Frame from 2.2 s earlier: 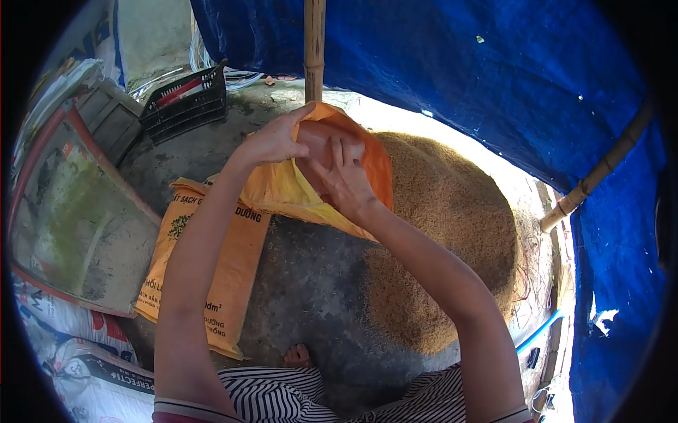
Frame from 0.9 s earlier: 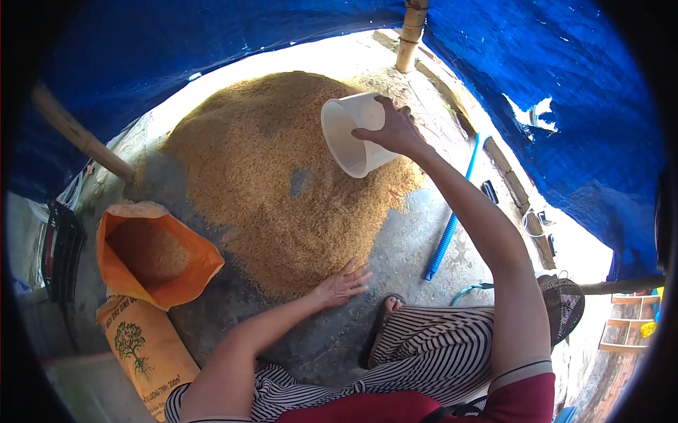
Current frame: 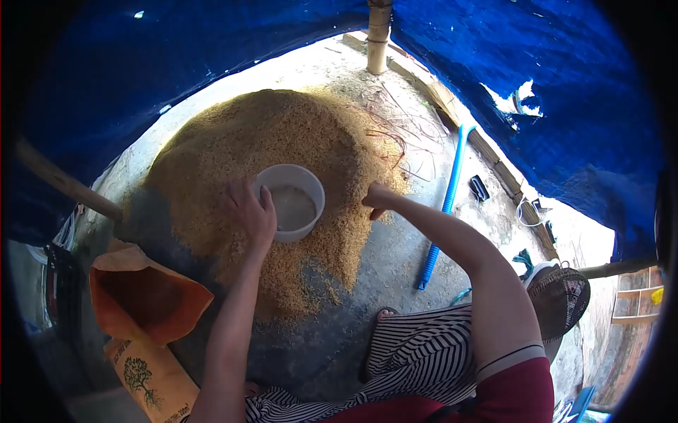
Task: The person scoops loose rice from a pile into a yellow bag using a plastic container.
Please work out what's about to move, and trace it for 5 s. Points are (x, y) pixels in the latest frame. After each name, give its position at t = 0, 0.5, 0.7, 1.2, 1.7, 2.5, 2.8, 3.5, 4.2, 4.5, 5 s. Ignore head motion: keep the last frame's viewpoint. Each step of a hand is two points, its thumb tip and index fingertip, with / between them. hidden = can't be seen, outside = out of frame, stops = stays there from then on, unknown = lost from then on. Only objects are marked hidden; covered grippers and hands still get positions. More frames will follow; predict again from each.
white plastic container: (289, 202) (292, 200) (291, 200) (290, 200) (285, 204) (283, 140) (310, 149) (283, 160) (279, 175) (264, 191) (263, 180)
thin red piece of string: hidden (374, 139) (367, 120) (421, 41) hidden hidden hidden hidden hidden hidden hidden
left hand: (263, 190)/(251, 179) (291, 194)/(281, 183) (291, 195)/(281, 186) (287, 200)/(277, 189) (264, 224)/(254, 215) (314, 236)/(297, 208) (355, 276)/(367, 261) (284, 315)/(299, 302) (253, 279)/(210, 260) (264, 267)/(221, 247) (258, 270)/(213, 247)
right hand: (363, 203)/(373, 196) (374, 154)/(380, 152) (373, 140)/(378, 141) (418, 65)/(417, 66) (321, 160)/(329, 152) (301, 125)/(310, 126) (333, 130)/(340, 129) (282, 154)/(303, 131) (282, 209)/(263, 165) (263, 227)/(251, 179) (268, 212)/(251, 170)

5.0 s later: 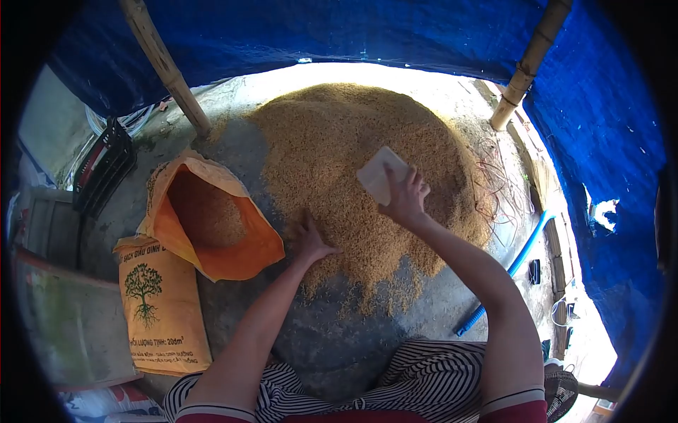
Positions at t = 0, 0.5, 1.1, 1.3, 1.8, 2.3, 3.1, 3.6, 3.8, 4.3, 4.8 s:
white plastic container: (383, 176) (371, 204) (399, 194) (407, 178) (303, 198) (228, 201) (192, 171) (199, 186) (200, 184) (274, 172) (430, 160)
open yellow woven bag: (206, 217) (206, 217) (206, 217) (206, 217) (206, 217) (193, 225) (200, 204) (197, 205) (200, 208) (208, 213) (208, 213)
left hand: (338, 252)/(306, 210) (354, 242)/(338, 216) (351, 188)/(345, 168) (337, 212)/(340, 181) (180, 190)/(188, 175) (156, 212)/(167, 181) (150, 186)/(153, 142) (155, 179)/(164, 146) (165, 177)/(174, 149) (214, 132)/(224, 99) (343, 166)/(330, 137)
right hand: (385, 207)/(391, 164) (365, 221)/(383, 180) (437, 189)/(421, 197) (446, 176)/(429, 187) (339, 160)/(321, 182) (213, 186)/(244, 182) (175, 211)/(156, 175) (190, 217)/(161, 194) (190, 223)/(165, 181) (260, 163)/(286, 109) (423, 169)/(448, 136)

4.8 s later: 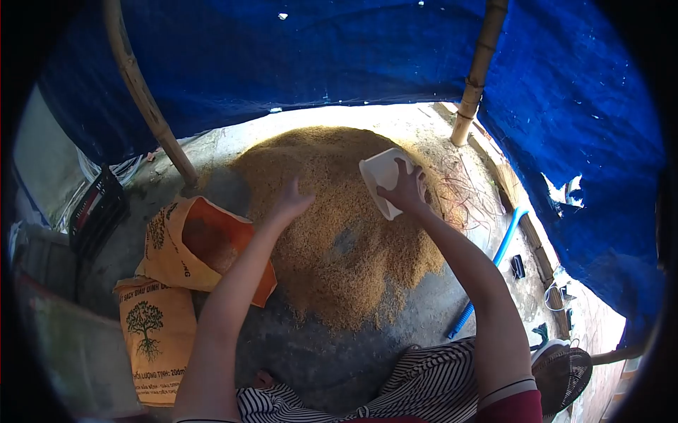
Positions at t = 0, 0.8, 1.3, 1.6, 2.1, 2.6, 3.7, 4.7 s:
white plastic container: (390, 183) (300, 151) (308, 216) (361, 174) (338, 214) (307, 189) (340, 221) (390, 217)
left hand: (312, 197)/(300, 175) (313, 260)/(278, 238) (318, 268)/(288, 241) (309, 274)/(274, 249) (330, 268)/(309, 238) (297, 249)/(266, 238) (331, 282)/(301, 250) (323, 320)/(304, 277)
right hand: (381, 191)/(398, 159) (306, 175)/(285, 150) (327, 241)/(295, 222) (364, 208)/(351, 173) (354, 244)/(341, 201) (321, 216)/(294, 196) (353, 252)/(342, 207) (397, 233)/(396, 194)

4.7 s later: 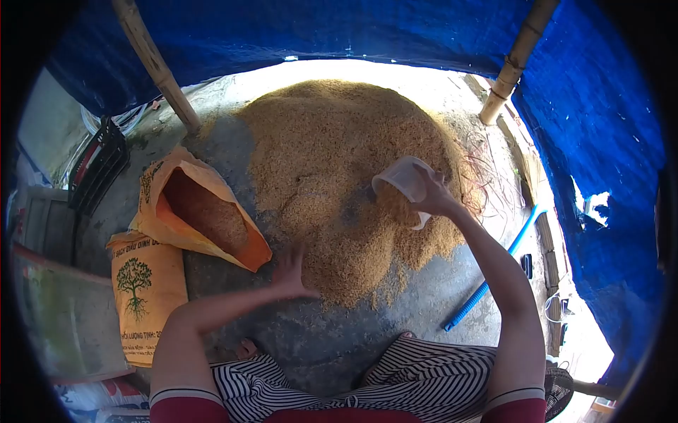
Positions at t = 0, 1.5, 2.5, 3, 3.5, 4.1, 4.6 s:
white plastic container: (406, 190) (375, 178) (346, 200) (355, 170) (276, 227) (207, 219) (149, 174)
open yellow woven bag: (196, 209) (196, 209) (196, 209) (196, 209) (187, 208) (176, 208) (182, 211)
left hand: (316, 294)/(301, 244) (314, 249)/(276, 215) (350, 196)/(347, 163) (296, 174)/(303, 154) (196, 249)/(197, 240) (158, 253)/(160, 255) (117, 218)/(122, 217)
right hand: (411, 210)/(416, 165) (376, 196)/(389, 155) (378, 192)/(377, 189) (404, 170)/(390, 173) (317, 187)/(302, 201) (209, 201)/(232, 197) (161, 201)/(158, 149)

